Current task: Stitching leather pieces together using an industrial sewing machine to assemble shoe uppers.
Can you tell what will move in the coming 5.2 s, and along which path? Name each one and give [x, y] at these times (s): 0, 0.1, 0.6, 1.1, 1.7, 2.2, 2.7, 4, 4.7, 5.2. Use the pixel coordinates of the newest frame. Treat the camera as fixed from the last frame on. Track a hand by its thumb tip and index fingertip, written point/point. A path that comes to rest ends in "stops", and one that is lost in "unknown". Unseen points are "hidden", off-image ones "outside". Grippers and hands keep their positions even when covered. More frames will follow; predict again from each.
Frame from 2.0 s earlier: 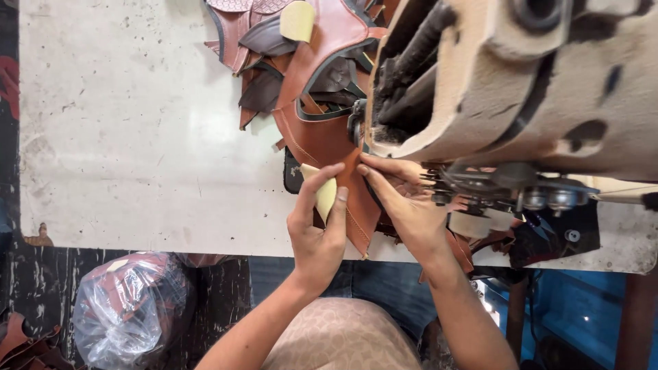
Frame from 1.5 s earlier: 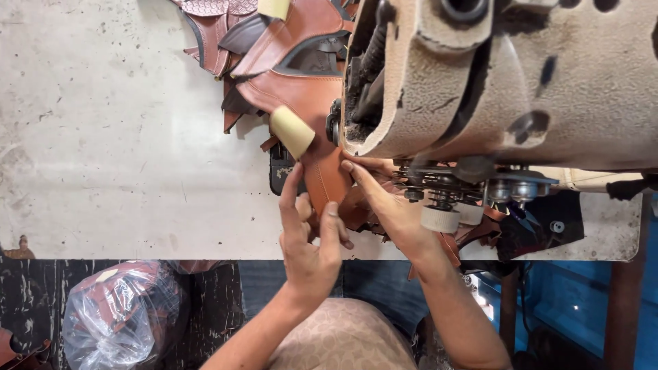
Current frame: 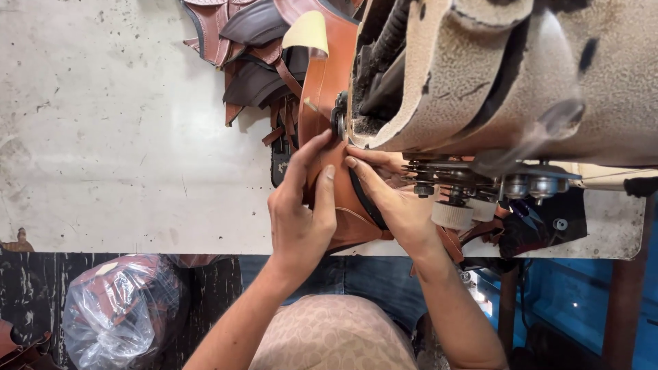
brown leather shoe upper: [339, 190] [341, 191] [333, 167] [330, 133] [300, 104] [296, 139] [297, 128] [322, 68] stops
brown leather shoe upper: hidden hidden hidden hidden hidden hidden hidden [371, 183] [346, 201] [338, 177]
left hand: [329, 171]/[323, 133] [332, 164]/[326, 140] [308, 190]/[311, 178] [308, 126]/[316, 108] [295, 123]/[296, 116] [304, 168]/[307, 160] [338, 197]/[309, 160] [347, 203]/[340, 174] [331, 156]/[323, 116] [317, 205]/[317, 194]
right hand: [359, 165]/[355, 146] [358, 165]/[353, 148] [357, 163]/[350, 148] [358, 163]/[350, 151] [384, 170]/[375, 148] [354, 161]/[352, 144] [356, 165]/[352, 147] [393, 202]/[424, 179] [357, 165]/[352, 146] [360, 163]/[356, 148]

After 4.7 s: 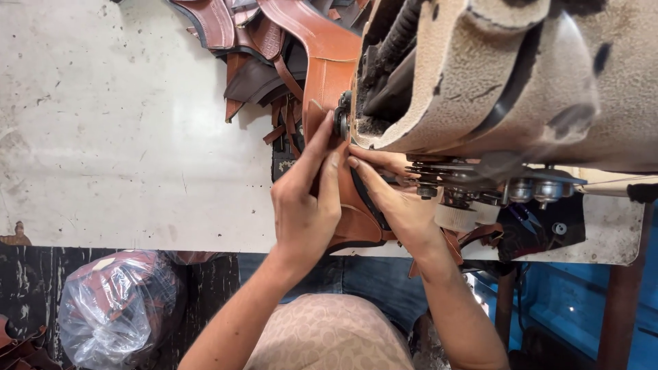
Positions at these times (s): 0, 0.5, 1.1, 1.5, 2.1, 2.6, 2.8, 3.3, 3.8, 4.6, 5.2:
brown leather shoe upper: [347, 200] [341, 176] [338, 144] [343, 107] [303, 106] [304, 135] [310, 114] [347, 98] [364, 83] [379, 177] [379, 177]
stack of brown leather pieces: [444, 242] [444, 242] [444, 242] [444, 242] [444, 242] [444, 242] [444, 242] [444, 242] [444, 242] [458, 198] [471, 194]
left hand: [333, 154]/[327, 113] [317, 204]/[318, 193] [322, 132]/[330, 111] [334, 90]/[337, 75] [307, 147]/[309, 135] [334, 183]/[322, 158] [346, 198]/[307, 151] [327, 165]/[312, 116] [322, 134]/[327, 111] [407, 218]/[381, 176] [447, 217]/[424, 160]
right hand: [359, 165]/[354, 145] [362, 163]/[358, 147] [362, 162]/[354, 147] [366, 176]/[357, 159] [396, 170]/[402, 162] [360, 169]/[355, 151] [364, 170]/[357, 153] [371, 166]/[359, 151] [435, 195]/[449, 193] [464, 206]/[476, 182] [448, 231]/[474, 214]

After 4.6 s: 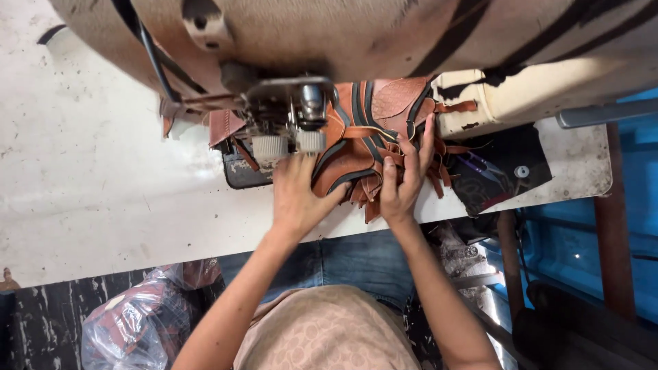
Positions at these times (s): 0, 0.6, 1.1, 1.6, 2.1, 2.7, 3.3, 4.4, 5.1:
brown leather shoe upper: hidden hidden [370, 148] [326, 228] [265, 215] [247, 206] [238, 191] [234, 164] [196, 103]
stack of brown leather pieces: [365, 149] [380, 148] [405, 156] [260, 203] stops
left hand: [347, 186]/[311, 150] [371, 173]/[329, 120] [330, 179]/[334, 137] [324, 247]/[301, 193] [272, 196]/[258, 160] [252, 170]/[238, 140] [269, 217]/[259, 223] [231, 156]/[226, 140] [220, 129]/[218, 115]
right hand: [390, 159]/[398, 134] [395, 192]/[423, 170] [412, 167]/[412, 160] [321, 245]/[321, 237] [587, 135]/[586, 121] [532, 193]/[529, 186] [284, 176]/[279, 163] [291, 171]/[283, 158] [301, 163]/[289, 149]

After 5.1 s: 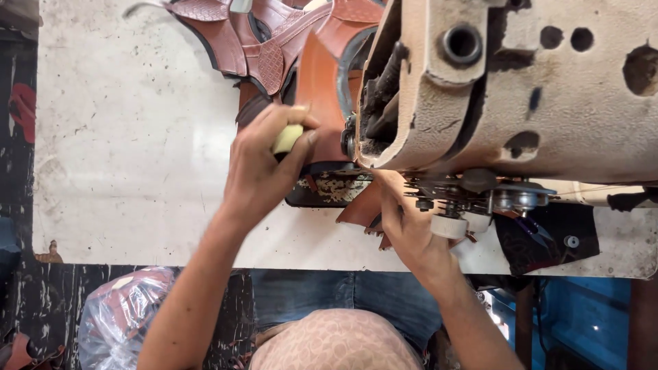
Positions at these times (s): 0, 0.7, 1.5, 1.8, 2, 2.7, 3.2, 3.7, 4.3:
brown leather shoe upper: [321, 113] [312, 168] [327, 134] [340, 113] [344, 106] [333, 98] [333, 98] [333, 98] hidden
brown leather shoe upper: hidden hidden hidden hidden hidden [348, 221] [333, 195] [336, 190] [332, 155]
left hand: [313, 138]/[315, 125] [332, 206]/[323, 192] [324, 204]/[299, 157] [323, 181]/[311, 130] [323, 167]/[316, 117] [335, 194]/[329, 162] [347, 206]/[331, 209] [316, 197]/[319, 179] [327, 141]/[327, 127]
right hand: [386, 187]/[383, 172] [353, 194]/[351, 176] [395, 180]/[405, 165] [404, 191]/[401, 172] [409, 201]/[406, 184] [362, 193]/[359, 174] [357, 191]/[349, 178] [360, 190]/[354, 177] [359, 197]/[350, 188]

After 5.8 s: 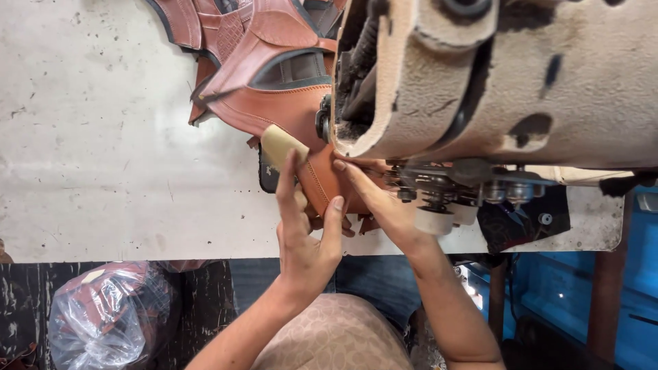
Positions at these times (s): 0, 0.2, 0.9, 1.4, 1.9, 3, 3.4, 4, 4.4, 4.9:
brown leather shoe upper: [298, 118] [309, 107] [315, 72] [316, 51] [316, 51] [316, 51] hidden hidden hidden hidden
brown leather shoe upper: hidden hidden hidden [333, 209] [324, 188] [320, 138] [303, 107] [299, 153] [301, 114] [321, 86]
left hand: [337, 201]/[292, 156] [330, 200]/[286, 156] [308, 149]/[294, 97] [320, 179]/[311, 140] [343, 194]/[317, 191] [304, 113]/[303, 102] [291, 123]/[294, 117] [329, 198]/[319, 168] [338, 213]/[282, 166] [309, 168]/[285, 111]
right hand: [358, 179]/[346, 156] [356, 174]/[344, 154] [388, 177]/[403, 158] [349, 169]/[348, 150] [349, 169]/[346, 153] [346, 182]/[337, 165] [388, 179]/[384, 155] [352, 177]/[348, 155] [355, 176]/[348, 155] [439, 165]/[409, 148]

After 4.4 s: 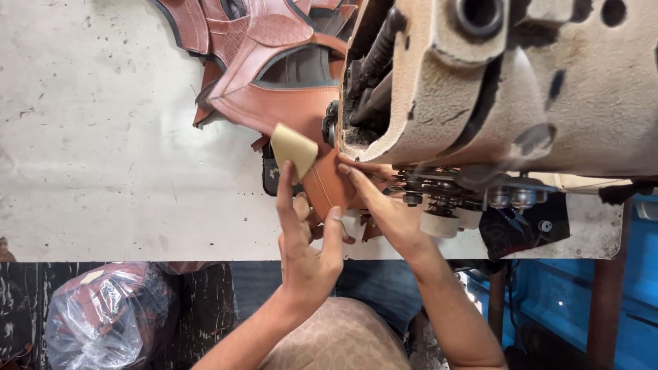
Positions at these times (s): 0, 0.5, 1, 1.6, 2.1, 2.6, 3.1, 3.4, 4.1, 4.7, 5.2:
brown leather shoe upper: [303, 113] [323, 86] [320, 64] [320, 64] [320, 64] [320, 64] [320, 64] [320, 64] hidden hidden hidden
brown leather shoe upper: hidden hidden [358, 201] [337, 200] [323, 183] [323, 165] [319, 136] [318, 116] [301, 154] [297, 120] [314, 93]
left hand: [336, 212]/[283, 165] [309, 168]/[287, 113] [326, 201]/[311, 173] [321, 174]/[315, 139] [301, 203]/[312, 169] [296, 178]/[301, 152] [308, 123]/[316, 101] [312, 105]/[316, 89] [308, 191]/[298, 178] [317, 187]/[300, 149] [315, 184]/[290, 136]
right hand: [353, 178]/[346, 157] [435, 170]/[406, 153] [440, 197]/[410, 166] [351, 171]/[344, 153] [349, 173]/[343, 155] [351, 171]/[345, 156] [353, 170]/[344, 157] [349, 182]/[342, 161] [358, 171]/[356, 159] [347, 174]/[341, 158] [391, 162]/[392, 159]

